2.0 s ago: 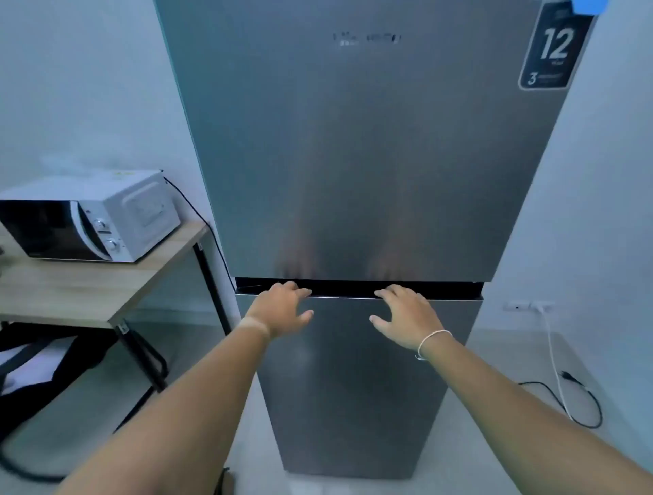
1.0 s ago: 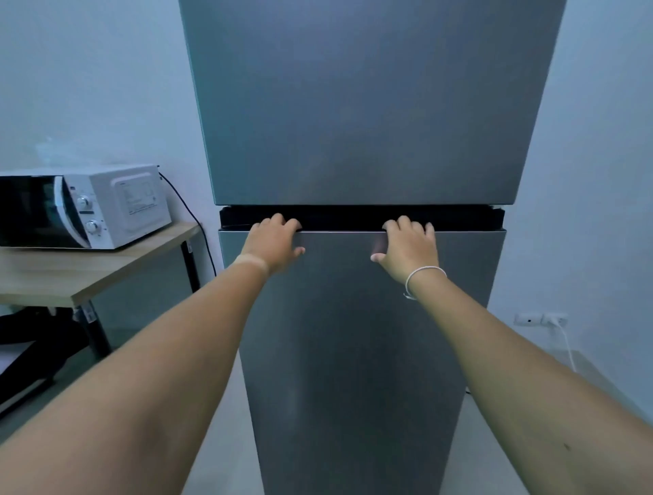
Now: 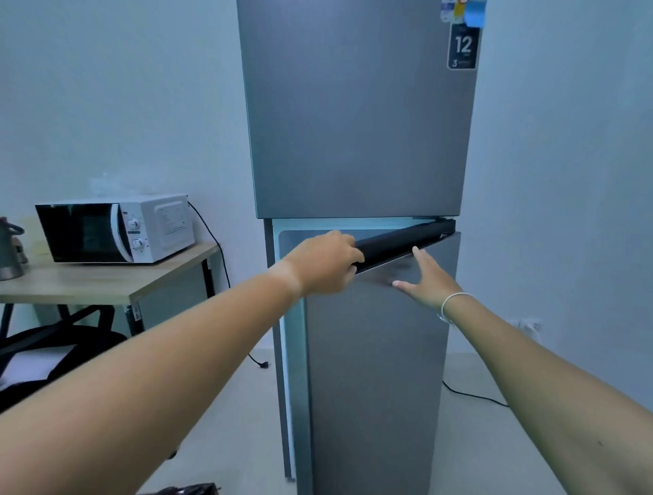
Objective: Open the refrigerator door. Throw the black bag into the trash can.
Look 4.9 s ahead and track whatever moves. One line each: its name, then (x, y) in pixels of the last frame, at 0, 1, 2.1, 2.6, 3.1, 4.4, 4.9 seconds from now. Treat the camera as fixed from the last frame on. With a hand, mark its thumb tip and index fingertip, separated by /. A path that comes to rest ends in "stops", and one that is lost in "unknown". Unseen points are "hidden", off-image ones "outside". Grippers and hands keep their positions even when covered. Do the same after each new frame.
lower refrigerator door: (375, 373) (492, 441) (527, 401) stops
left hand: (355, 258)/(362, 257) (540, 358)/(529, 333) (459, 425)/(455, 384) (345, 430)/(344, 405) (318, 426)/(317, 408) (314, 385)/(311, 385) (320, 383)/(319, 386)
right hand: (393, 281)/(415, 245) outside (534, 441)/(518, 413) (387, 442)/(386, 424) (353, 432)/(354, 417) (340, 392)/(344, 386) (342, 390)/(347, 386)

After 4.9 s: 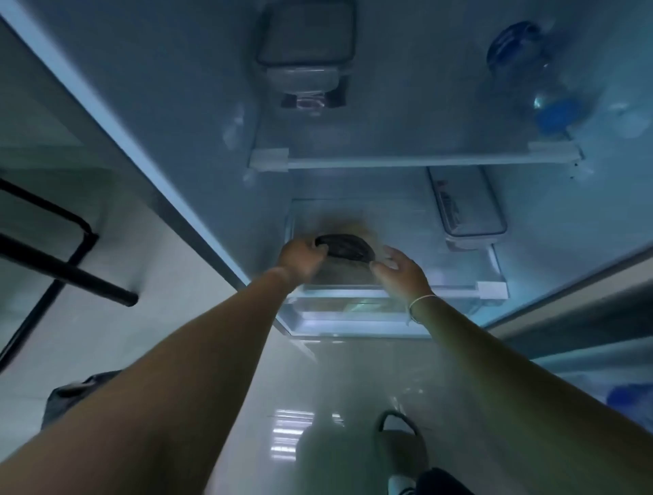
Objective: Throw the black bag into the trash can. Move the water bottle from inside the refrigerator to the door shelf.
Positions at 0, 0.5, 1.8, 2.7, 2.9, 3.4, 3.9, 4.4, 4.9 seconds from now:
small black bag: (344, 247) (343, 259) (19, 447) hidden hidden hidden hidden hidden hidden
left hand: (323, 246)/(323, 244) (321, 245)/(323, 239) outside outside/(26, 368) (78, 352)/(107, 324) (254, 276)/(281, 263) (370, 229)/(348, 181) (342, 201)/(330, 142) (362, 169)/(359, 120)
right hand: (374, 260)/(381, 244) (365, 265)/(367, 256) (56, 453)/(59, 422) (173, 400)/(165, 372) (260, 373)/(244, 338) (482, 365)/(467, 305) outside/(617, 289) (521, 247)/(513, 207) (495, 112)/(511, 82)

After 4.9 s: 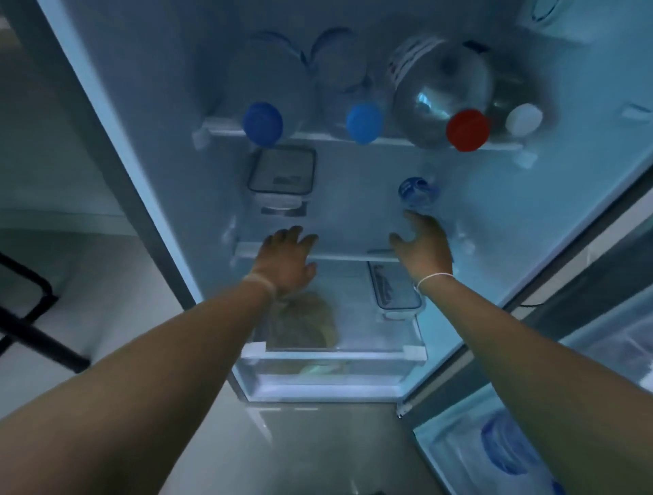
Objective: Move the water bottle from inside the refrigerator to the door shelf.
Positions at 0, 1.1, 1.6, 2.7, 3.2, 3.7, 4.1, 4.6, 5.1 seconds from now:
small water bottle with blue cap: (419, 199) (413, 214) (426, 265) outside outside outside outside outside outside
left hand: (314, 262)/(313, 230) (292, 278)/(296, 236) (299, 296)/(300, 253) outside outside outside outside outside outside
right hand: (392, 236)/(402, 218) (394, 222)/(424, 218) (422, 261)/(440, 267) unknown

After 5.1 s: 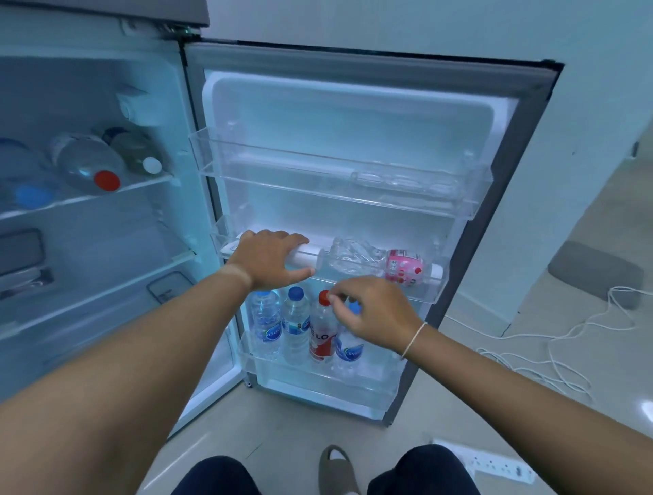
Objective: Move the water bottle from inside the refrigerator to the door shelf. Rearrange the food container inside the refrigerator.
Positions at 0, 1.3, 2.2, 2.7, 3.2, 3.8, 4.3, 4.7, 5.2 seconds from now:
clear bottle with pink label: (383, 262) (364, 238) (382, 359) (383, 369) (376, 365) (372, 358) (366, 371) (366, 371) hidden
left hand: (314, 270)/(306, 241) (314, 269)/(305, 244) (315, 267)/(308, 240) (314, 267)/(307, 239) (316, 267)/(307, 239) (301, 270)/(297, 236) (222, 287)/(218, 244) (163, 314)/(152, 286) (152, 317)/(140, 311)
right hand: (333, 294)/(332, 303) (351, 260)/(363, 217) (384, 368)/(387, 351) (377, 363)/(377, 346) (373, 342)/(375, 337) (368, 328)/(362, 312) (295, 340)/(293, 331) (222, 348)/(220, 334) (179, 322)/(184, 313)

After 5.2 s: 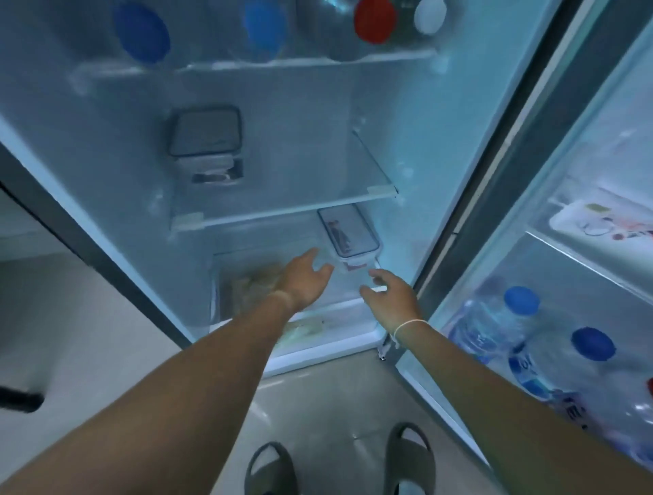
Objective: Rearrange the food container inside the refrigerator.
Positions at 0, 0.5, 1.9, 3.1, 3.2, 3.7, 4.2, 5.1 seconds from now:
long clear lidded food container: (349, 235) (349, 235) (336, 245) (297, 213) (292, 201) (288, 169) (279, 146) (278, 139)
left hand: (331, 264)/(315, 247) (329, 245)/(316, 242) (330, 254)/(314, 259) (284, 231)/(276, 227) (277, 217)/(264, 211) (233, 161)/(230, 141) (227, 163)/(223, 132) (230, 176)/(225, 137)
right hand: (362, 286)/(366, 271) (363, 250)/(373, 238) (355, 262)/(360, 267) (335, 237)/(339, 236) (331, 226)/(336, 223) (313, 176)/(320, 187) (300, 150)/(306, 172) (296, 134)/(305, 155)

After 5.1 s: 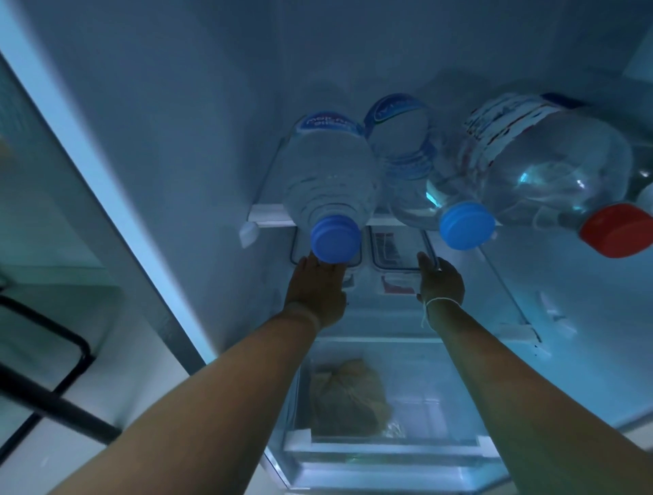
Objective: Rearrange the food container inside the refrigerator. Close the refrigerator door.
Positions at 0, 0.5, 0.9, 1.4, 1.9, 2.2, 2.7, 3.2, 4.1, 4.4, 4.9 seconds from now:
lower refrigerator door: outside outside outside outside outside outside outside outside (480, 465) (430, 352) (425, 317)
left hand: (344, 290)/(346, 247) (346, 295)/(344, 245) (372, 357)/(371, 282) unknown
right hand: (420, 249)/(422, 266) (435, 277)/(447, 293) (480, 334)/(495, 334) unknown

